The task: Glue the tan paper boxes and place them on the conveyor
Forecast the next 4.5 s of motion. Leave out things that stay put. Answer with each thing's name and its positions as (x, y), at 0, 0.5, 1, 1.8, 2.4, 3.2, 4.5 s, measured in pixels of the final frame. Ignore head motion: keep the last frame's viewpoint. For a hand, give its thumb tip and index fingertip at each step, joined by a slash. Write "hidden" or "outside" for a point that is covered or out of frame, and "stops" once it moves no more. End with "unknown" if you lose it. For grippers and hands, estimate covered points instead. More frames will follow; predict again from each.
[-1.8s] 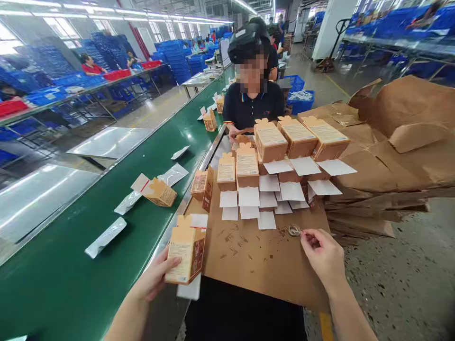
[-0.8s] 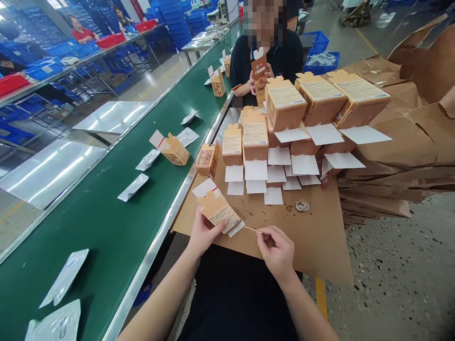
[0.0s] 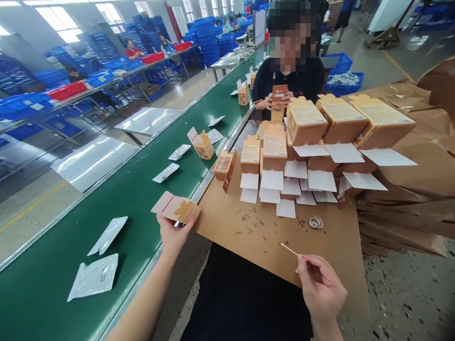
thin glue swab: (290, 250) (309, 248) (324, 246) (325, 226) (263, 238) (284, 249) (319, 246)
tan paper box: (178, 208) (220, 119) stops
tan paper box: (225, 167) (225, 167) (227, 164) (206, 224) (233, 213) (252, 223) (208, 160)
left hand: (196, 215)/(172, 213) (165, 214)/(138, 215) (228, 162)/(220, 162) (182, 219)/(204, 204) (237, 217)/(227, 207) (254, 232)/(235, 218) (154, 229)/(130, 231)
right hand: (300, 257)/(298, 262) (317, 253)/(319, 259) (334, 255)/(335, 261) (328, 223)/(327, 231) (266, 239)/(261, 246) (292, 252)/(289, 259) (324, 247)/(329, 256)

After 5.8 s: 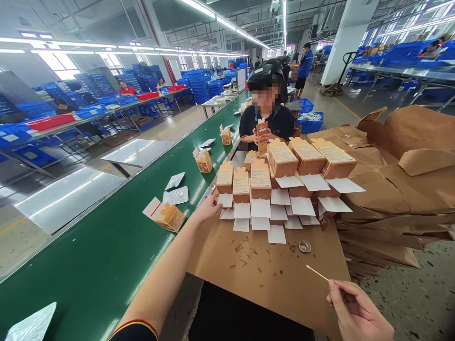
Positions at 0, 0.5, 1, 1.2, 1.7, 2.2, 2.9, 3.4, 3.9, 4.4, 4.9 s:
thin glue swab: (318, 274) (323, 266) (316, 246) (311, 248) (254, 273) (278, 274) (293, 276) (308, 273) (323, 266) (310, 247) (249, 275)
tan paper box: (225, 177) (224, 183) (215, 227) (234, 245) (237, 241) (241, 253) (164, 235) (162, 211) stops
tan paper box: hidden hidden hidden hidden hidden hidden (226, 182) (226, 182) (225, 182) (230, 245) (229, 247)
right hand: (327, 283)/(328, 286) (334, 274)/(331, 279) (324, 249)/(320, 255) (315, 246)/(314, 254) (259, 274)/(256, 282) (286, 277)/(283, 287) (301, 281)/(302, 288) (314, 277)/(317, 283) (332, 273)/(334, 279) (315, 247)/(315, 254) (252, 275)/(247, 284)

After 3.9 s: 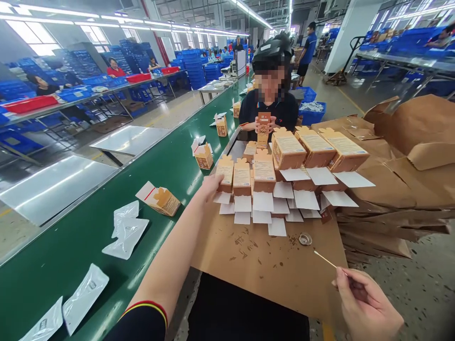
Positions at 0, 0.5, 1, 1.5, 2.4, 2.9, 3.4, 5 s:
thin glue swab: (326, 260) (311, 241) (249, 269) (279, 272) (289, 268) (312, 269) (337, 270) (276, 268)
tan paper box: (225, 173) (230, 238) (230, 240) (235, 256) (145, 226) (188, 177) stops
tan paper box: hidden hidden hidden hidden (244, 165) (244, 165) (226, 164) (235, 254)
left hand: (226, 171)/(221, 172) (237, 252)/(225, 233) (238, 254)/(228, 237) (242, 271)/(232, 244) (169, 232)/(145, 230) (181, 198)/(178, 194) (227, 165)/(227, 163) (241, 266)/(229, 245)
right hand: (336, 268)/(336, 273) (317, 241)/(316, 247) (252, 268)/(248, 277) (287, 276)/(286, 284) (299, 274)/(301, 280) unknown

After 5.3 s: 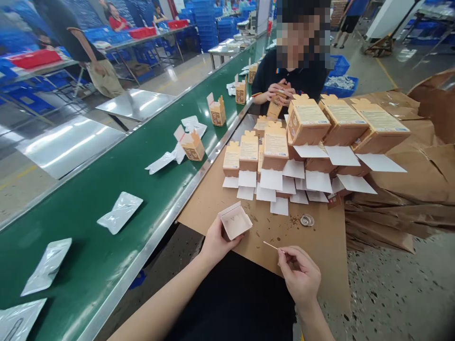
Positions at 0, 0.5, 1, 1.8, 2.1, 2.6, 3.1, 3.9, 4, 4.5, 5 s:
thin glue swab: (272, 246) (287, 242) (317, 245) (317, 224) (305, 228) (253, 236) (278, 248) (273, 244) (272, 242) (311, 256) (319, 253)
tan paper box: (235, 222) (142, 192) (184, 145) stops
tan paper box: hidden hidden (253, 139) (229, 203) (236, 206) (235, 206) (242, 224) (145, 187) (147, 185) (189, 146) (189, 146)
left hand: (240, 235)/(231, 217) (164, 202)/(142, 196) (198, 155)/(199, 156) (229, 214)/(225, 202) (239, 223)/(230, 206) (241, 222)/(231, 206) (243, 239)/(232, 221) (170, 198)/(150, 193) (171, 196)/(151, 190) (168, 189)/(148, 179) (230, 160)/(227, 162)
right hand: (283, 250)/(279, 257) (295, 251)/(296, 255) (329, 255)/(327, 258) (321, 224)/(318, 231) (314, 230)/(310, 235) (256, 236)/(252, 243) (286, 251)/(282, 258) (281, 248)/(282, 254) (281, 247)/(281, 253) (322, 265)/(319, 270) (330, 265)/(328, 270)

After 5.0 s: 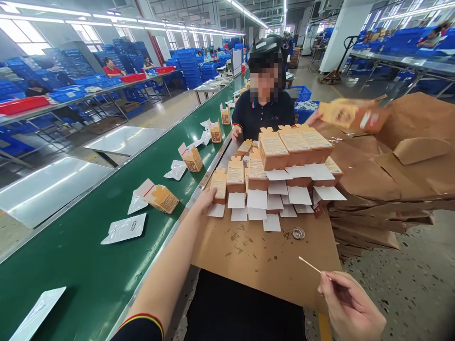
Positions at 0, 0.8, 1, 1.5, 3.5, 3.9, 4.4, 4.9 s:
thin glue swab: (311, 265) (303, 236) (286, 249) (252, 259) (312, 253) (305, 235) (251, 265) (267, 263)
tan paper box: (218, 185) (225, 232) (226, 231) (226, 232) (204, 153) stops
tan paper box: (235, 175) (235, 175) (235, 175) (235, 175) (231, 178) (225, 245) (226, 233) (230, 244)
left hand: (220, 184)/(218, 185) (229, 244)/(220, 228) (228, 242)/(221, 229) (232, 248)/(222, 232) (231, 182)/(230, 181) (221, 254)/(224, 243) (231, 245)/(222, 232) (238, 264)/(225, 243)
right hand: (322, 275)/(321, 281) (308, 235)/(307, 243) (292, 252)/(289, 256) (260, 259)/(256, 267) (320, 259)/(319, 265) (309, 234)/(308, 241) (259, 266)/(255, 274) (275, 265)/(273, 274)

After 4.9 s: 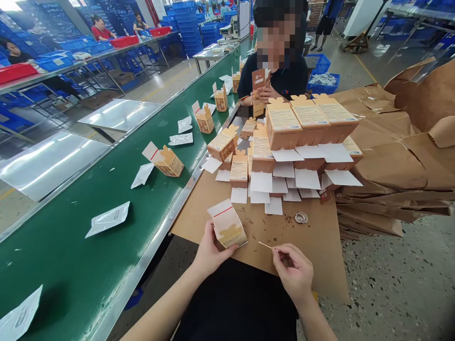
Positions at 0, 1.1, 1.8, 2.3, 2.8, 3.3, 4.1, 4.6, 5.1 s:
thin glue swab: (266, 245) (297, 247) (321, 237) (313, 221) (254, 242) (269, 241) (279, 243) (297, 244) (320, 252)
tan paper box: (229, 225) (170, 160) stops
tan paper box: (223, 144) (223, 144) (206, 143) (222, 215) (225, 214) (231, 224) (119, 212) (123, 189) (123, 189)
left hand: (236, 245)/(224, 224) (159, 218)/(122, 221) (208, 161)/(207, 159) (231, 227)/(224, 219) (234, 225)/(224, 216) (241, 240)/(228, 221) (153, 212)/(129, 211) (157, 209)/(118, 201) unknown
right hand: (274, 248)/(271, 255) (300, 256)/(303, 259) (331, 244)/(328, 247) (318, 222)/(314, 228) (265, 244)/(261, 250) (277, 244)/(274, 250) (287, 249)/(286, 253) (300, 253)/(303, 256) (330, 263)/(330, 268)

